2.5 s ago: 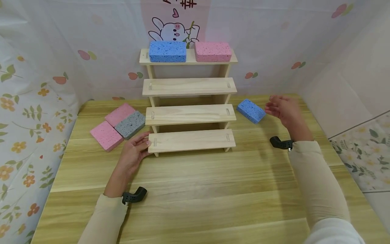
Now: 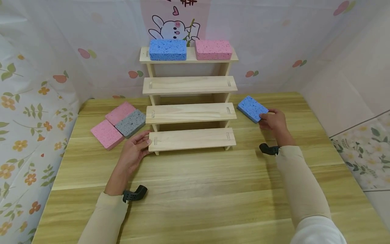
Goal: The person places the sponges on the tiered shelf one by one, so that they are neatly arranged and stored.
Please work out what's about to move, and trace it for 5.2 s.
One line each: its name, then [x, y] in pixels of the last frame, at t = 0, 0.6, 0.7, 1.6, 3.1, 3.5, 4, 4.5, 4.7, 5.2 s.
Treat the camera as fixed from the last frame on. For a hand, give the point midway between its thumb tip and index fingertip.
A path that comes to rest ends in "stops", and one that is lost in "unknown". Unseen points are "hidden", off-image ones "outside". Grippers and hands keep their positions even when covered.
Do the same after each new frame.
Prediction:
blue sponge: [252, 109] [256, 105] [258, 103] [266, 86] [248, 77] [239, 77] [228, 78] [220, 78] [218, 79] [215, 79]
right hand: [266, 112] [272, 104] [274, 101] [284, 82] [267, 71] [257, 71] [246, 73] [237, 72] [235, 72] [232, 73]

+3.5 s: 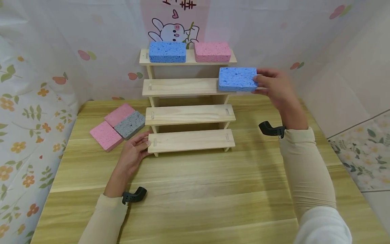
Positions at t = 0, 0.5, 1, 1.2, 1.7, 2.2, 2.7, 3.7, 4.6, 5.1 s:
blue sponge: [238, 79] [227, 80] [219, 80] [217, 80] [214, 81] stops
left hand: [152, 137] [151, 137] [151, 137] [151, 137] [151, 137] [151, 137] [151, 137] [151, 137] [130, 134] [104, 129]
right hand: [255, 74] [244, 75] [235, 74] [234, 74] [231, 75] [230, 74] [230, 75] [231, 74] [247, 85] [247, 99]

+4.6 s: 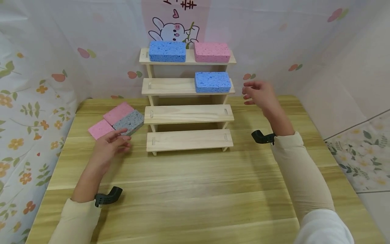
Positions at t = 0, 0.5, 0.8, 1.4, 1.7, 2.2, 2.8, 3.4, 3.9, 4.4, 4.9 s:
pink sponge: [102, 131] [102, 131] [102, 131] [102, 131] [102, 131] [102, 131] [104, 134] [99, 135] [93, 131] [96, 124] [99, 117]
left hand: [129, 133] [103, 127] [96, 125] [89, 119] [87, 120] [93, 126] [93, 128] [92, 130] [84, 126] [84, 120] [86, 114]
right hand: [245, 86] [246, 99] [243, 108] [236, 124] [233, 131] [231, 134] stops

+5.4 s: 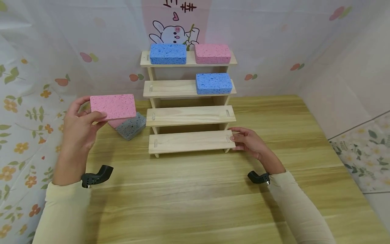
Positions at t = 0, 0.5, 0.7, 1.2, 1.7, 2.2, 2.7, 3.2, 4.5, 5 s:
pink sponge: [113, 108] [130, 94] [134, 90] [146, 83] [156, 82] [166, 82] [171, 82] stops
left hand: [100, 104] [116, 88] [121, 85] [132, 77] [144, 75] [155, 75] [159, 76] [158, 76] [148, 78] [131, 80]

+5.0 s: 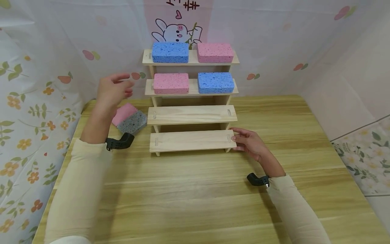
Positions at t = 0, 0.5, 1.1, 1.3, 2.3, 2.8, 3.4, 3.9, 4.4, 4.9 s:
pink sponge: [124, 114] [124, 114] [124, 114] [124, 114] [121, 113] [121, 113] [117, 112] [113, 112] [116, 107] [118, 107]
left hand: [133, 78] [120, 92] [116, 107] [111, 109] [110, 117] [109, 118] [109, 114] [104, 112] [105, 107] [105, 106]

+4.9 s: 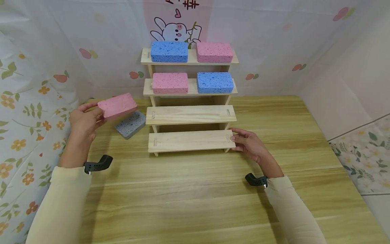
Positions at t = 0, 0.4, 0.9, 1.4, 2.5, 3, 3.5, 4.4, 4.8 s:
pink sponge: [117, 107] [120, 106] [127, 110] [135, 113] [161, 113] [176, 113] [189, 111] [203, 110] [207, 110]
left hand: [103, 106] [106, 104] [111, 108] [119, 109] [146, 109] [162, 109] [175, 107] [190, 105] [195, 105]

